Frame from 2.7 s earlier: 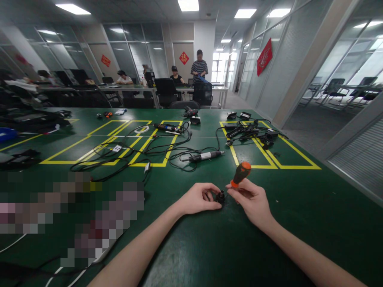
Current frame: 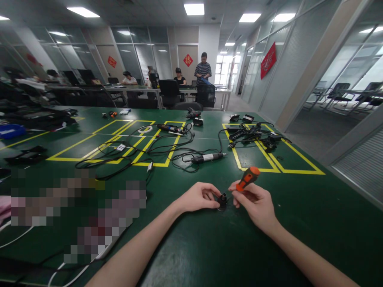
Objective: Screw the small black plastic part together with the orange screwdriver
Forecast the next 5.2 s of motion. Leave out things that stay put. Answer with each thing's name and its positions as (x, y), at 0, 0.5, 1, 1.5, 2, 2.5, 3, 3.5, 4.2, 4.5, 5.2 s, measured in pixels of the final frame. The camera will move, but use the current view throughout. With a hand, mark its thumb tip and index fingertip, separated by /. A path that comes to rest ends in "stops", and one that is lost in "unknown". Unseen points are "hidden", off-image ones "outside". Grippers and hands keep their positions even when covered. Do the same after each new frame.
orange and black screwdriver: (245, 181) (244, 182) (247, 181) (243, 177) (243, 178) (245, 179) (242, 179) (241, 179) (238, 176) (239, 177) (235, 178)

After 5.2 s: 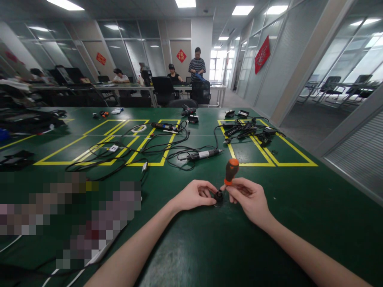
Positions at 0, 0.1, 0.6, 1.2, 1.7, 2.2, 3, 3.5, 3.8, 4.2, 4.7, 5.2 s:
orange and black screwdriver: (230, 174) (233, 175) (232, 170) (238, 175) (238, 175) (240, 172) (238, 169) (237, 171) (236, 173) (236, 178) (238, 177) (237, 173)

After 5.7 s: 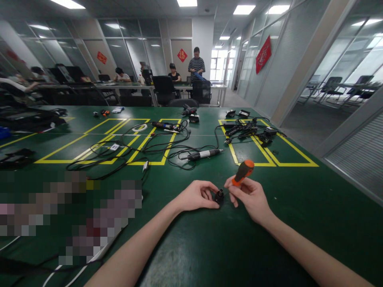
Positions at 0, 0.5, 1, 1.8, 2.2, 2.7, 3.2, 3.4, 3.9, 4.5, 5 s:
orange and black screwdriver: (241, 174) (242, 177) (237, 171) (238, 177) (237, 170) (237, 170) (239, 175) (237, 175) (238, 172) (240, 166) (214, 195)
small black plastic part: (219, 197) (219, 197) (219, 197) (219, 197) (219, 197) (219, 197) (219, 197) (219, 197) (219, 196) (219, 197) (215, 189)
left hand: (220, 209)/(220, 196) (221, 208)/(220, 195) (221, 208)/(220, 195) (221, 208)/(220, 195) (221, 207)/(220, 196) (221, 208)/(220, 196) (221, 208)/(220, 196) (221, 207)/(220, 196) (221, 207)/(220, 195) (222, 208)/(220, 197) (214, 196)/(208, 199)
right hand: (228, 187)/(229, 190) (229, 188)/(228, 186) (229, 186)/(229, 187) (227, 189)/(227, 188) (230, 186)/(228, 186) (231, 186)/(229, 183) (230, 187)/(228, 185) (229, 186)/(228, 189) (230, 185)/(228, 189) (232, 180)/(224, 182) (221, 196)/(219, 201)

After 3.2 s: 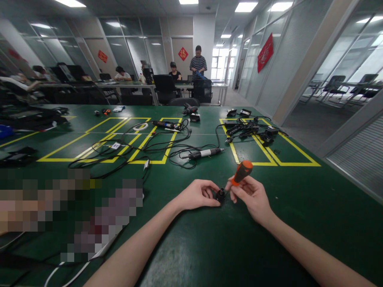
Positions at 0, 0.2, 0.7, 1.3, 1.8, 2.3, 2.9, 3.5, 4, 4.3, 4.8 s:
orange and black screwdriver: (240, 175) (239, 174) (239, 172) (241, 166) (215, 194) (214, 195) (214, 196) (215, 202) (222, 193) (242, 165) (247, 170)
small black plastic part: (220, 196) (220, 196) (220, 196) (220, 196) (216, 188) (217, 189) (217, 189) (216, 191) (214, 194) (209, 186) (211, 190)
left hand: (222, 207)/(221, 195) (222, 207)/(221, 195) (222, 207)/(221, 195) (223, 207)/(221, 196) (215, 195)/(208, 198) (219, 199)/(208, 200) (220, 199)/(208, 201) (216, 199)/(207, 200) (215, 204)/(209, 197) (214, 193)/(206, 187) (219, 200)/(215, 189)
right hand: (231, 186)/(229, 184) (230, 185)/(229, 188) (231, 184)/(229, 188) (234, 180)/(225, 182) (222, 195)/(219, 200) (219, 197)/(218, 202) (220, 198)/(218, 203) (222, 201)/(219, 205) (226, 191)/(223, 194) (232, 176)/(228, 179) (232, 183)/(227, 185)

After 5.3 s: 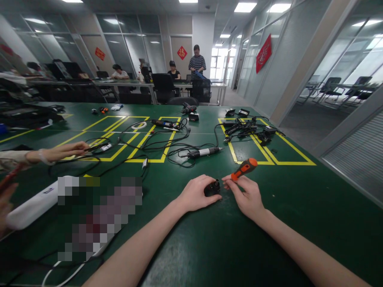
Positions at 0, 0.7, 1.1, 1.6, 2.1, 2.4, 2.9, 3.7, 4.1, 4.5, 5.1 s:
orange and black screwdriver: (241, 171) (235, 169) (231, 165) (230, 164) (231, 168) (234, 171) (233, 170) (231, 167) (232, 168) (237, 169) (239, 168)

